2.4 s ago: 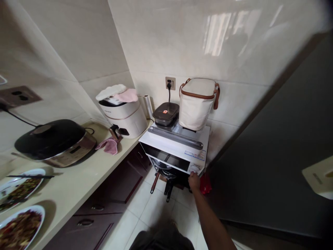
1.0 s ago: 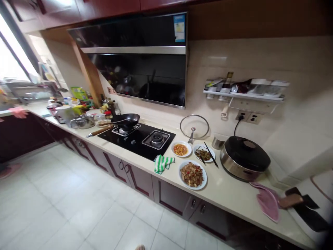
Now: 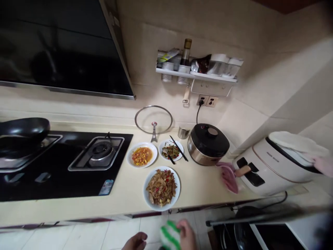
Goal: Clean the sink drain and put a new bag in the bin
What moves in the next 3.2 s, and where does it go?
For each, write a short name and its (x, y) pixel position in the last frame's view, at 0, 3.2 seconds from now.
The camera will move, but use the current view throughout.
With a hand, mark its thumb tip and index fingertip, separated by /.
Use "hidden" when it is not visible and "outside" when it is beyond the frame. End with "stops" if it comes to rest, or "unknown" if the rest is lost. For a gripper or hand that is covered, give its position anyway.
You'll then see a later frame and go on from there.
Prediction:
green and white striped cloth: (171, 236) outside
right hand: (181, 227)/(176, 224) outside

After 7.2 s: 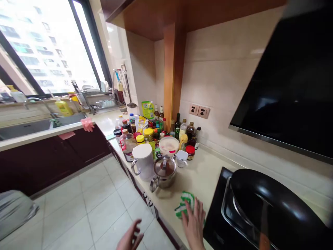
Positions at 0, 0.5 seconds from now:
green and white striped cloth: (185, 204) (201, 168)
left hand: (144, 228)/(143, 222) (155, 182)/(156, 191)
right hand: (184, 214)/(184, 205) (200, 169)/(200, 166)

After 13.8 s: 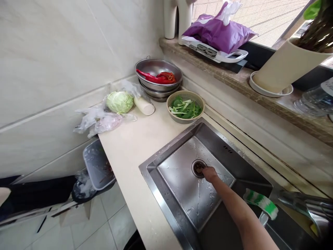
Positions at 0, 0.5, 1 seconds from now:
right hand: (206, 174)/(201, 172) (207, 174)/(201, 173) (198, 177)/(197, 176)

